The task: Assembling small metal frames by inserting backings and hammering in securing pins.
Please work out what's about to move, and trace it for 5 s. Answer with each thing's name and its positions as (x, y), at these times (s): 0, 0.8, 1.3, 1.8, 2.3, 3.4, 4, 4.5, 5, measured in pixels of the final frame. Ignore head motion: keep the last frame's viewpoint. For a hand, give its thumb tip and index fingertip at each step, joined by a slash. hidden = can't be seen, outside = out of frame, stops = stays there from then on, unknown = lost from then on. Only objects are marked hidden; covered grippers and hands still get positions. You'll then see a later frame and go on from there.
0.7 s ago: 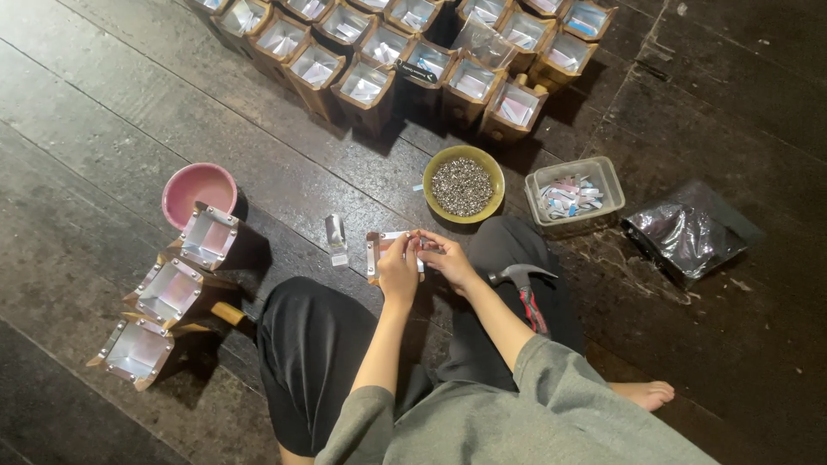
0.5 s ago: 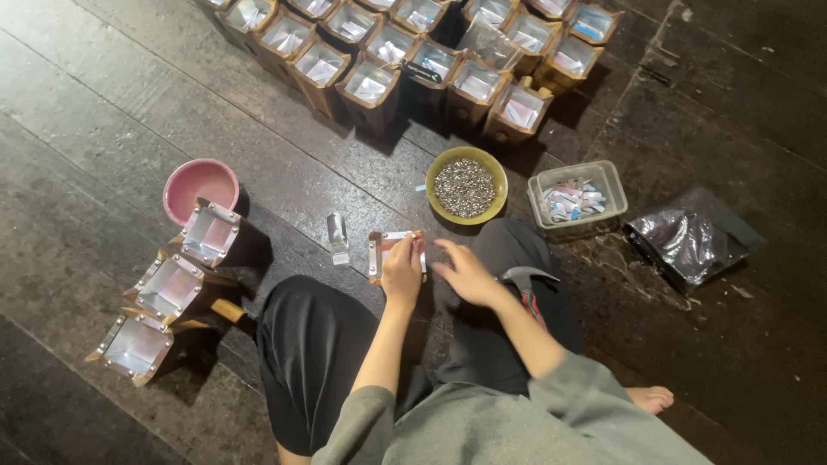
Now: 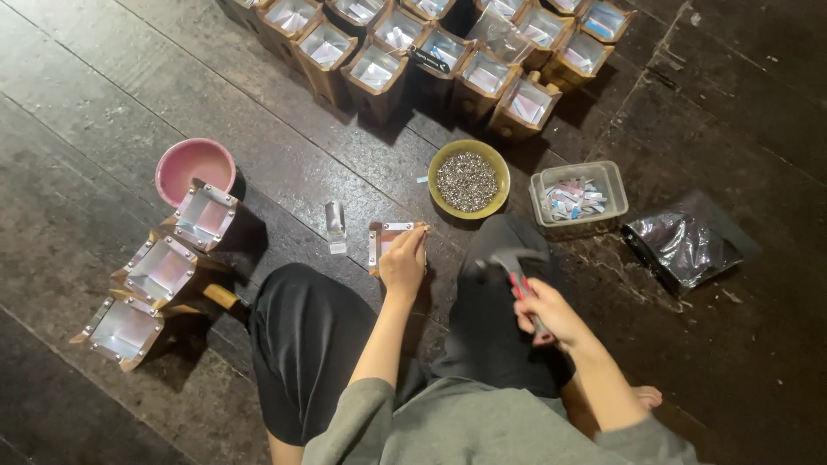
claw hammer with red and black handle: (521, 287) (482, 244) (549, 293) (589, 271) (589, 271) (589, 271) (589, 271) (589, 271) (624, 269)
left hand: (426, 235)/(426, 230) (426, 237)/(426, 233) (421, 242)/(413, 214) (426, 246)/(404, 229) (419, 244)/(398, 230) (419, 245)/(399, 229) stops
right hand: (514, 303)/(515, 291) (471, 259)/(475, 238) (539, 313)/(543, 291) (487, 266)/(500, 241) (430, 218)/(420, 227) (451, 207)/(451, 205) (420, 225)/(425, 235) (416, 226)/(425, 237) (589, 227)/(591, 219)

